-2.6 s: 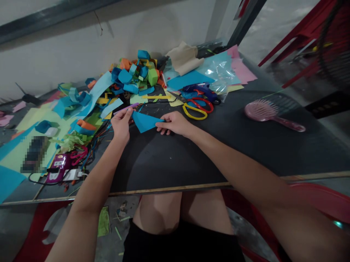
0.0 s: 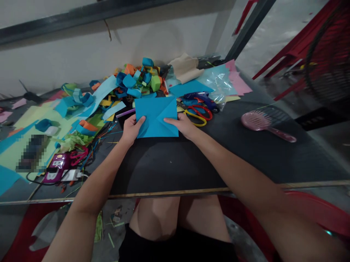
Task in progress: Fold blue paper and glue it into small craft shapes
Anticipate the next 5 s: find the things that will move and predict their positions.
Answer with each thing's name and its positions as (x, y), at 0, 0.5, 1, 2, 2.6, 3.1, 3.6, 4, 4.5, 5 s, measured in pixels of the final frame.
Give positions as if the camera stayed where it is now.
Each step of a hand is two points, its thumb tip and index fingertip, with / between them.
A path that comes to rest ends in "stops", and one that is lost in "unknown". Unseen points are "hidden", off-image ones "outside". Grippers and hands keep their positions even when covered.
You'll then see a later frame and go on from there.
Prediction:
blue folding paper: (156, 117) (157, 118) (157, 117) (159, 141) (156, 127) (154, 118) (150, 119) (147, 119) (145, 118) (148, 119)
left hand: (145, 116)/(145, 114) (146, 117)/(146, 116) (144, 116)/(145, 117) (150, 133)/(150, 132) (146, 119)/(144, 111) (155, 122)/(154, 121) (147, 120)/(147, 127) (152, 122)/(149, 128) (151, 121)/(144, 133) (156, 122)/(146, 135)
right hand: (162, 120)/(163, 119) (163, 120)/(162, 118) (162, 120)/(161, 118) (160, 135)/(159, 135) (158, 123)/(159, 131) (164, 112)/(156, 118) (161, 118)/(158, 125) (160, 118)/(161, 123) (159, 125)/(155, 124) (163, 124)/(160, 127)

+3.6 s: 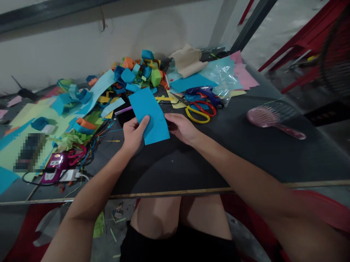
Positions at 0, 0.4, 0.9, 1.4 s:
left hand: (147, 118)/(147, 125) (153, 120)/(150, 125) (151, 118)/(145, 131) (156, 120)/(146, 133)
right hand: (162, 115)/(159, 122) (161, 115)/(162, 120) (160, 122)/(156, 122) (165, 121)/(161, 125)

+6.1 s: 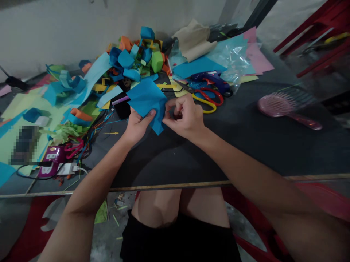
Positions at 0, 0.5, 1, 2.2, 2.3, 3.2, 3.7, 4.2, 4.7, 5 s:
blue folding paper: (149, 103) (149, 101) (149, 102) (159, 118) (158, 118) (159, 120) (158, 124) (150, 117) (141, 110) (139, 108)
right hand: (168, 114)/(170, 108) (167, 113)/(169, 111) (167, 114)/(169, 109) (157, 113)/(159, 110) (157, 112)/(159, 110) (163, 101)/(178, 118) (161, 103)/(181, 118) (154, 112)/(164, 122) (150, 127)/(154, 127) (150, 129)/(153, 129)

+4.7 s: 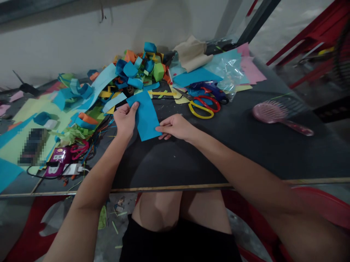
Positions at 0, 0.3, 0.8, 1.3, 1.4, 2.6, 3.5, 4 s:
blue folding paper: (145, 115) (143, 113) (145, 105) (155, 107) (155, 106) (153, 103) (149, 104) (149, 103)
left hand: (139, 101)/(138, 111) (135, 99)/(130, 114) (146, 107)/(143, 109) (146, 104)/(140, 105) (145, 104)/(140, 107) (149, 108)/(146, 114) (146, 105)/(143, 109) (146, 106)/(143, 111)
right hand: (152, 131)/(156, 131) (152, 132)/(155, 133) (152, 132)/(155, 100) (167, 105)/(166, 111) (167, 104)/(168, 111) (167, 105)/(162, 106) (163, 108)/(161, 113) (166, 106)/(166, 116)

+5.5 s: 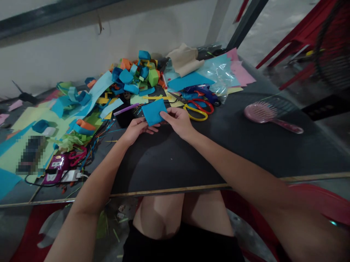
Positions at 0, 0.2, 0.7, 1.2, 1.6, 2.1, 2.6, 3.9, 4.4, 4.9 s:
blue folding paper: (154, 113) (154, 114) (155, 117) (156, 118) (155, 119) (154, 119) (155, 115) (157, 116) (162, 116) (161, 119)
left hand: (152, 121)/(155, 123) (150, 116)/(153, 121) (155, 119)/(152, 127) (148, 114)/(147, 118) (147, 115)/(147, 119) (144, 114)/(143, 122) (158, 126)/(154, 128) (155, 123)/(152, 125) (156, 124)/(150, 111) (147, 125)/(153, 126)
right hand: (160, 113)/(162, 117) (159, 114)/(165, 111) (161, 112)/(160, 112) (161, 111)/(162, 115) (160, 112)/(161, 116) (152, 131)/(157, 133) (153, 126)/(157, 130) (154, 123)/(156, 123) (156, 118)/(158, 122) (154, 121)/(157, 124)

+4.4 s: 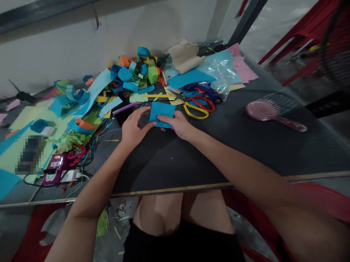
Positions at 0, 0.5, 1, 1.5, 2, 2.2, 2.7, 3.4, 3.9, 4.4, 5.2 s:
blue folding paper: (162, 114) (160, 118) (160, 117) (160, 117) (159, 118) (160, 117) (159, 118) (158, 117) (151, 112) (158, 123) (155, 122)
dark blue glue gun: (205, 90) (205, 90) (205, 90) (205, 90) (205, 90) (205, 90) (205, 90) (205, 90) (205, 90) (203, 82) (198, 73)
left hand: (155, 123)/(149, 109) (147, 123)/(152, 125) (147, 123)/(152, 124) (148, 122)/(151, 126) (148, 121)/(151, 124) (148, 122)/(152, 123) (148, 122)/(151, 125) (147, 122)/(150, 124) (145, 121)/(147, 121) (157, 130)/(161, 128) (150, 123)/(151, 120)
right hand: (155, 117)/(158, 120) (153, 120)/(157, 123) (152, 119)/(157, 123) (151, 118)/(157, 124) (151, 120)/(157, 125) (151, 119)/(156, 123) (150, 120)/(156, 124) (151, 119)/(156, 122) (182, 87)/(178, 95) (206, 88)/(210, 87) (206, 78)/(202, 90)

